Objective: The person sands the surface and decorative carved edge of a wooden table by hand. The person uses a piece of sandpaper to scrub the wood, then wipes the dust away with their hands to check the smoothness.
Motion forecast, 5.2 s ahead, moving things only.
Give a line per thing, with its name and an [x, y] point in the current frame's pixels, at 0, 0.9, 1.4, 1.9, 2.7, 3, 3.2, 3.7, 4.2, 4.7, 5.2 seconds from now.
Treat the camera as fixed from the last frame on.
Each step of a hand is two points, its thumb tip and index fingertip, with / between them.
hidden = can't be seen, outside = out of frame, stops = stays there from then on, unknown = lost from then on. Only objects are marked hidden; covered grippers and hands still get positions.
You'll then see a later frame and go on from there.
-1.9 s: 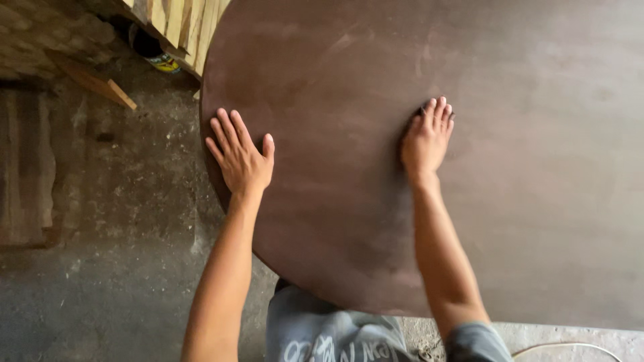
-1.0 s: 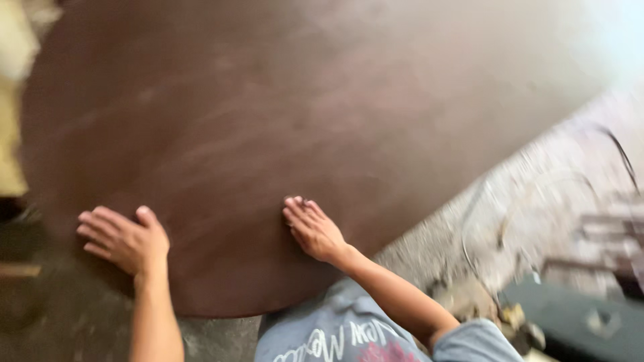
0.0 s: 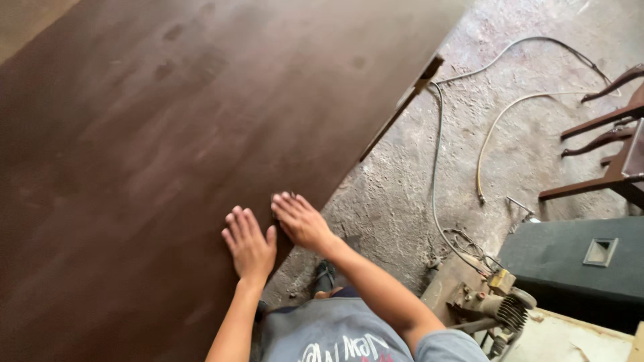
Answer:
small reddish-brown piece of sandpaper: [287, 206] [358, 128] [395, 76] [408, 30] outside outside outside outside [421, 6] [471, 70] [515, 126]
left hand: [270, 227]/[243, 210] [323, 140]/[297, 119] [354, 93]/[333, 74] [367, 64]/[346, 42] [371, 86]/[348, 76] [360, 118]/[336, 125] [352, 121]/[329, 133] [359, 116]/[330, 124] [379, 129]/[345, 112] [381, 138]/[359, 124] [367, 134]/[368, 137]
right hand: [281, 224]/[274, 206] [350, 142]/[347, 125] [384, 91]/[383, 74] [398, 43]/[398, 25] outside outside outside outside [419, 10]/outside [486, 76]/[479, 72] [501, 122]/[501, 127]

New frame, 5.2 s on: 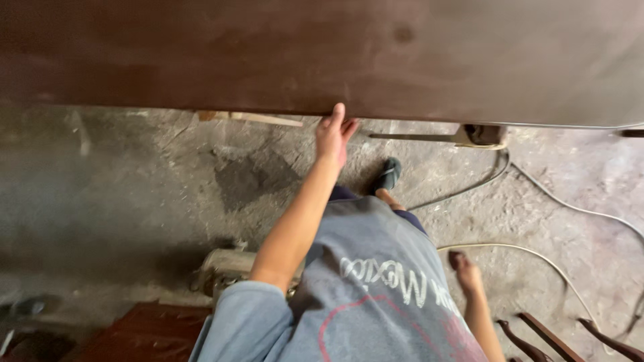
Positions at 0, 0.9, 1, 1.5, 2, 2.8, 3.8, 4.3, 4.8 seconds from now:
small reddish-brown piece of sandpaper: [457, 260] [399, 170] [391, 158] [343, 84] [279, 73] [207, 48] [148, 55] [119, 59] [149, 53]
left hand: [341, 107]/[344, 111] [305, 97]/[305, 99] [286, 96]/[285, 95] [281, 106]/[238, 102] [262, 105]/[221, 97] [128, 55]/[82, 45] [126, 152]/[92, 117] [97, 81]/[75, 38] [119, 68]/[104, 24]
right hand: [453, 245]/[451, 248] [452, 131]/[451, 120] [434, 120]/[431, 110] [343, 101]/[332, 77] [281, 91]/[263, 70] [203, 68]/[193, 45] [161, 126]/[160, 103] [109, 69]/[111, 45] [137, 61]/[144, 38]

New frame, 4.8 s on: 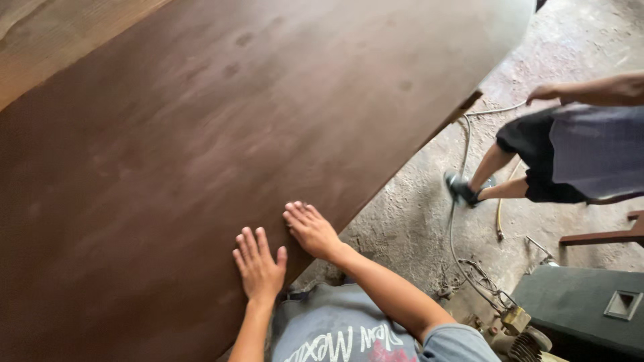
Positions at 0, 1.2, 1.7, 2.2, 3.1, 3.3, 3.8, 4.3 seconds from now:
small reddish-brown piece of sandpaper: [298, 216] [422, 124] [479, 76] [472, 72] [481, 77] [485, 65] [518, 33] hidden
left hand: [282, 248]/[257, 229] [423, 133]/[419, 122] [479, 82]/[477, 73] [473, 78]/[469, 72] [474, 80]/[481, 73] [483, 71]/[483, 60] [487, 82]/[479, 55] [490, 77]/[483, 48]
right hand: [294, 229]/[289, 210] [598, 183]/[585, 135] [631, 40]/[611, 17] [566, 12]/[548, 3] [485, 82]/[479, 69] [495, 69]/[488, 59] [511, 43]/[510, 28] outside

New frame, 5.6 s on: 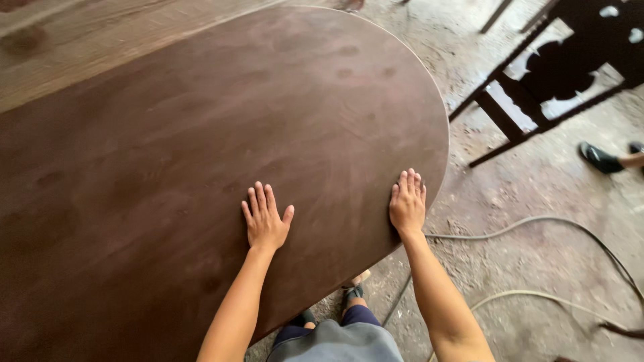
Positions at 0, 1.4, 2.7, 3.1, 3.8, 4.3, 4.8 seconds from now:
small reddish-brown piece of sandpaper: [406, 187] [413, 185] [411, 185] [410, 187] [388, 202] [372, 214] [386, 209]
left hand: [291, 208]/[265, 186] [338, 225]/[322, 196] [336, 225]/[320, 197] [335, 227]/[320, 199] [327, 237]/[317, 211] [329, 275]/[318, 243] [329, 276]/[318, 243]
right hand: [396, 185]/[406, 171] [400, 184]/[409, 171] [399, 183]/[407, 171] [398, 186]/[406, 172] [374, 210]/[377, 193] [360, 221]/[364, 203] [372, 212]/[379, 196]

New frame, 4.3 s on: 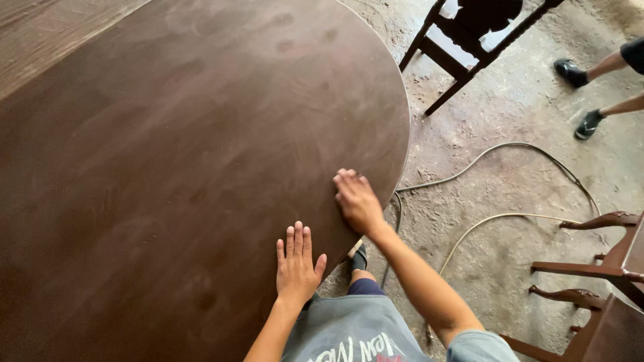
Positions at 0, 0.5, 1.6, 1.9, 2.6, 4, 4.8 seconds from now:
small reddish-brown piece of sandpaper: [349, 185] [361, 176] [399, 242] [456, 232] [429, 117] [330, 20] [171, 2]
left hand: [324, 256]/[305, 228] [324, 257]/[304, 228] [411, 247]/[404, 240] [458, 241]/[446, 235] [433, 121]/[434, 114] [347, 16]/[333, 13] outside
right hand: [339, 196]/[339, 177] [349, 183]/[351, 165] [407, 238]/[402, 243] [464, 227]/[456, 236] [494, 191]/[483, 192] outside outside

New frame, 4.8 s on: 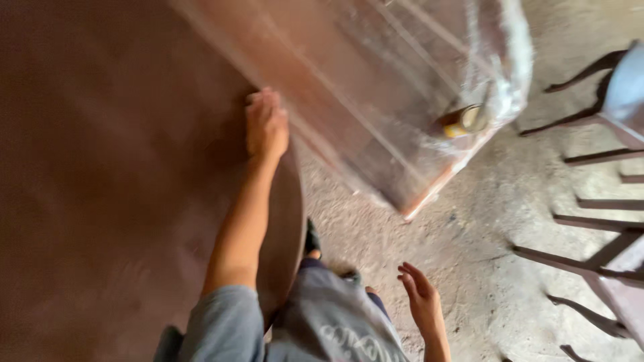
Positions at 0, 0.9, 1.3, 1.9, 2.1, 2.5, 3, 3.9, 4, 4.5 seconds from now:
small reddish-brown piece of sandpaper: [260, 101] [253, 278] hidden hidden hidden outside outside outside outside outside
yellow-labelled tin can with a metal blade: [462, 122] [455, 127] [425, 142] [271, 280] [216, 356] outside outside outside outside outside
left hand: [283, 110]/[275, 92] [275, 266]/[252, 262] outside outside outside outside outside outside outside outside
right hand: [403, 272]/[402, 261] [446, 131]/[473, 108] [406, 146]/[424, 129] [288, 304]/[293, 285] outside/[219, 361] outside outside outside outside outside

